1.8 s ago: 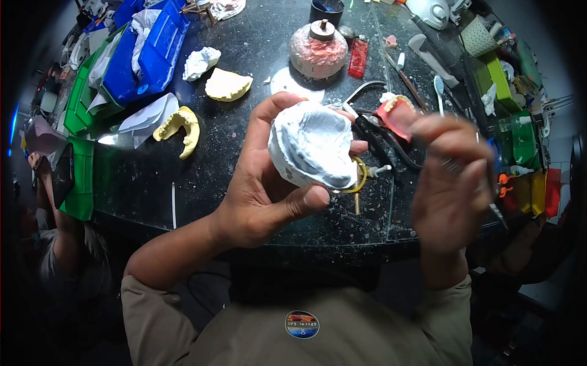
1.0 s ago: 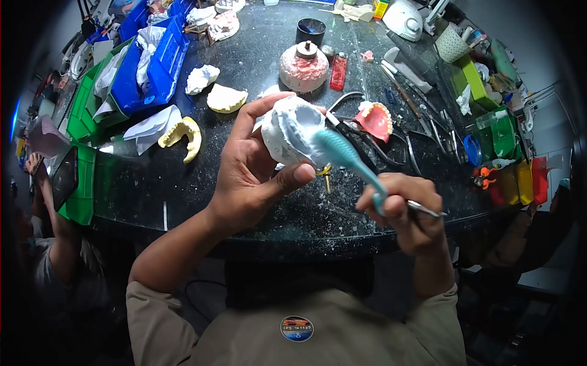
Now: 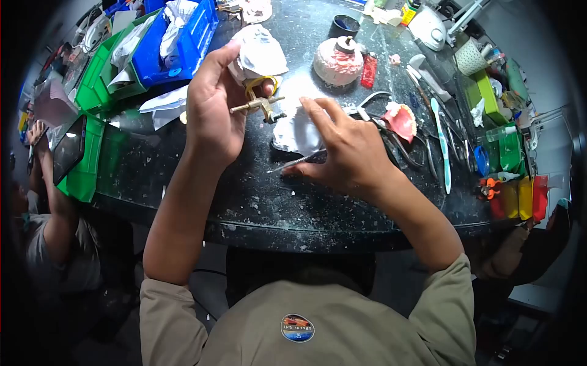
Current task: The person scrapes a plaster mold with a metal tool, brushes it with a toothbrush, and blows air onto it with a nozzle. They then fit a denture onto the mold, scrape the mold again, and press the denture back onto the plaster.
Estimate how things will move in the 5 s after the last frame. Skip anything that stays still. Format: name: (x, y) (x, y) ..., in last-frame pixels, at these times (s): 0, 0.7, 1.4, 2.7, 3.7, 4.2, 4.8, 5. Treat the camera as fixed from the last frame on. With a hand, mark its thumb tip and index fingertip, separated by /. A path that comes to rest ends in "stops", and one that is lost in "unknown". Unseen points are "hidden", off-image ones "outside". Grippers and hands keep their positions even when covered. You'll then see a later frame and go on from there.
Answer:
plaster mold on brass articulator: (257, 55) (328, 135) (328, 135) (330, 133) hidden hidden (329, 131) (327, 128)
plain plaster dental mold: (296, 135) (363, 155) (358, 150) (358, 148) (357, 145) stops
metal carving tool: (303, 160) (381, 183) (367, 179) stops
left hand: (223, 45)/(258, 47) (318, 112)/(341, 123) (315, 115)/(344, 122) (316, 114)/(346, 119) unknown
right hand: (298, 163)/(309, 102) (351, 189)/(378, 118) (350, 186)/(368, 118) stops

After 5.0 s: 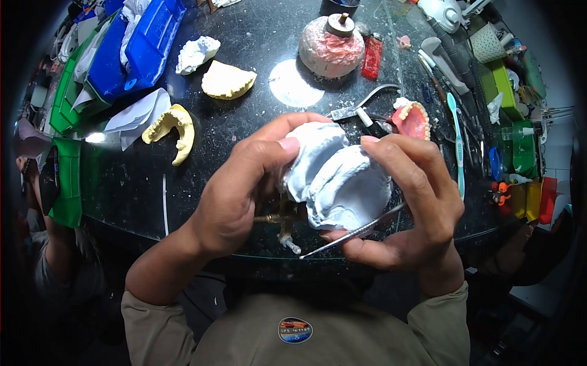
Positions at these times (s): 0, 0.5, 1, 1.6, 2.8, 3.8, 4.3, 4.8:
plaster mold on brass articulator: (310, 156) (299, 161) (316, 199) (307, 192) (310, 189) (330, 194) (345, 164) (344, 164)
metal carving tool: (360, 230) (484, 229) (403, 253) (393, 258) (392, 256) (413, 239) (423, 247) (420, 252)
left hand: (281, 130)/(330, 125) (227, 79)/(321, 125) (266, 106)/(344, 172) (265, 108)/(335, 159) (251, 113)/(335, 150) (295, 147)/(346, 151) (327, 188)/(323, 101) (327, 199)/(317, 97)
right hand: (341, 228)/(370, 146) (516, 223)/(438, 136) (358, 248)/(372, 228) (347, 234)/(355, 224) (350, 218)/(362, 216) (372, 232)/(394, 205) (388, 251)/(404, 218) (391, 266)/(406, 226)

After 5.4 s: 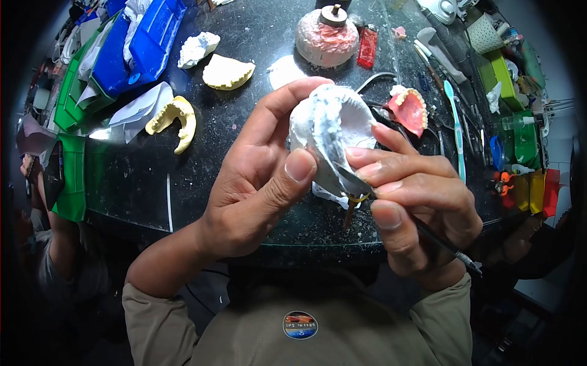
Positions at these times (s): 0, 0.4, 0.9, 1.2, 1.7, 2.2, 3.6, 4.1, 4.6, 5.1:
plaster mold on brass articulator: (332, 135) (329, 134) (293, 90) (301, 101) (290, 112) (256, 95) hidden (243, 105) stops
plain plaster dental mold: (328, 193) (328, 193) (328, 193) (328, 193) (328, 193) (328, 193) (341, 111) (348, 122) (348, 129) (352, 128)
metal carving tool: (410, 218) (408, 216) (450, 215) (463, 215) (394, 292) hidden hidden hidden hidden hidden
teal and white toothbrush: (457, 128) (457, 128) (458, 124) (463, 140) (369, 176) hidden (484, 126) stops
pink denture: (408, 111) (408, 111) (408, 111) (408, 111) (408, 111) (408, 111) (464, 165) (444, 233) (487, 156) (481, 156)
left hand: (313, 160)/(309, 81) (310, 156)/(306, 80) (245, 90)/(277, 53) (267, 109)/(270, 51) (210, 93)/(263, 48) (230, 67)/(266, 67) (343, 146)/(326, 65) (355, 157)/(340, 64) (364, 187)/(331, 73) (366, 169)/(343, 94)
right hand: (385, 223)/(395, 189) (375, 219)/(395, 186) (466, 139)/(470, 133) (457, 175)/(465, 158) (397, 222)/(406, 217) (428, 110)/(452, 88) (466, 184)/(453, 89) (429, 272)/(419, 159) (508, 215)/(473, 80) (518, 205)/(454, 81)

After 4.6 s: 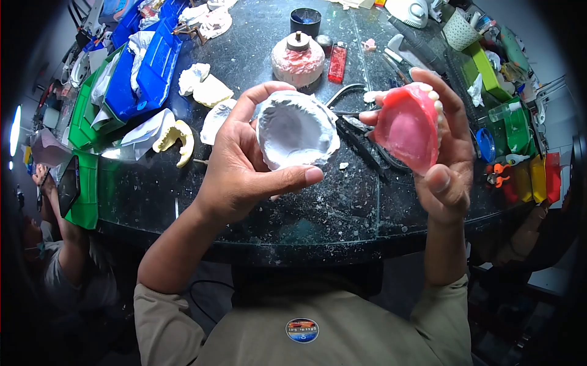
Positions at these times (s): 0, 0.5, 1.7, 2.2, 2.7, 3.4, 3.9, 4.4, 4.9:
plain plaster dental mold: (296, 132) (297, 130) (335, 178) (317, 155) (312, 152) (317, 141) (317, 142) (278, 128) (267, 125)
pink denture: (408, 127) (407, 130) (422, 113) (407, 121) (405, 132) (363, 147) (354, 146) (328, 169) (328, 169)
left hand: (316, 177)/(288, 91) (307, 158)/(300, 106) (342, 209)/(332, 146) (315, 164)/(323, 125) (257, 120)/(310, 112) (273, 128)/(320, 112) (290, 138)/(311, 100) (266, 109)/(283, 90) (259, 108)/(274, 92)
right hand: (448, 178)/(414, 70) (460, 168)/(396, 76) (443, 150)/(426, 66) (407, 162)/(412, 70) (391, 185)/(407, 77) (342, 187)/(369, 116) (337, 179)/(362, 113) (437, 88)/(434, 82) (467, 86)/(464, 86)

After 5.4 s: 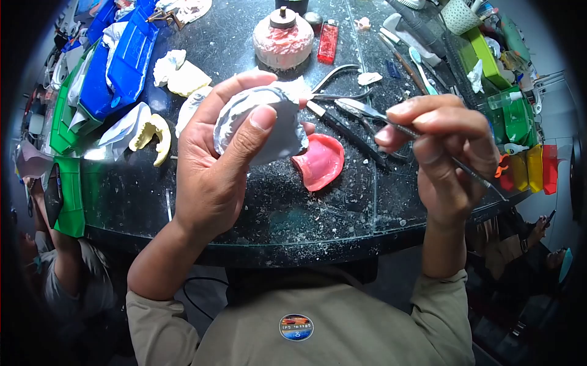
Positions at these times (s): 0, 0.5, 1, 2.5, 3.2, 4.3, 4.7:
plain plaster dental mold: (260, 125) (285, 153) (285, 152) (286, 151) hidden (286, 151) (283, 143)
metal carving tool: (427, 142) (405, 178) (387, 190) (386, 189) (387, 189) (381, 191) (500, 155)
left hand: (265, 108)/(270, 78) (298, 144)/(306, 112) (305, 154)/(307, 113) (305, 146)/(305, 113) unknown
right hand: (447, 168)/(412, 116) (367, 168)/(374, 150) (348, 165)/(355, 154) (348, 160)/(350, 144) (341, 160)/(345, 143) (338, 160)/(340, 140) (494, 103)/(476, 57)

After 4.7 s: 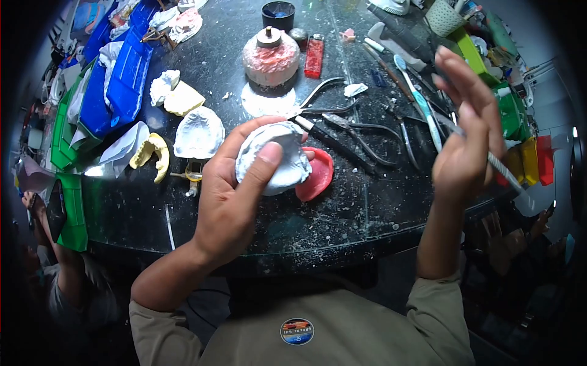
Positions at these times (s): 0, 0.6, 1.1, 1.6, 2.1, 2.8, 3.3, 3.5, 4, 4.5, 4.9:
plain plaster dental mold: (273, 158) (256, 136) (219, 109) (227, 118) (252, 117) (284, 144) (284, 148) (282, 149) (285, 143) (286, 142) (292, 163)
teal and white toothbrush: (423, 102) (388, 88) (427, 106) (437, 111) stops
pink denture: (316, 174) (316, 174) (316, 174) (315, 163) (391, 92) (310, 148) (309, 147) (306, 146) (315, 139) (309, 142) (288, 135)
left hand: (271, 147)/(281, 119) (236, 137)/(259, 85) (186, 95)/(225, 69) (185, 99)/(232, 84) (193, 107)/(246, 70) (254, 134)/(279, 98) (262, 147)/(285, 105) (267, 148)/(284, 105) (289, 173)/(280, 97) (285, 163)/(288, 97) (234, 120)/(296, 123)
right hand: (473, 105)/(453, 62) (408, 127)/(392, 113) (427, 111)/(444, 85) (319, 195)/(319, 135) (463, 158)/(381, 43) (318, 186)/(317, 113) (310, 187)/(319, 104) (307, 191)/(315, 104) (315, 181)/(321, 100) (314, 181)/(320, 108) (335, 123)/(322, 142)

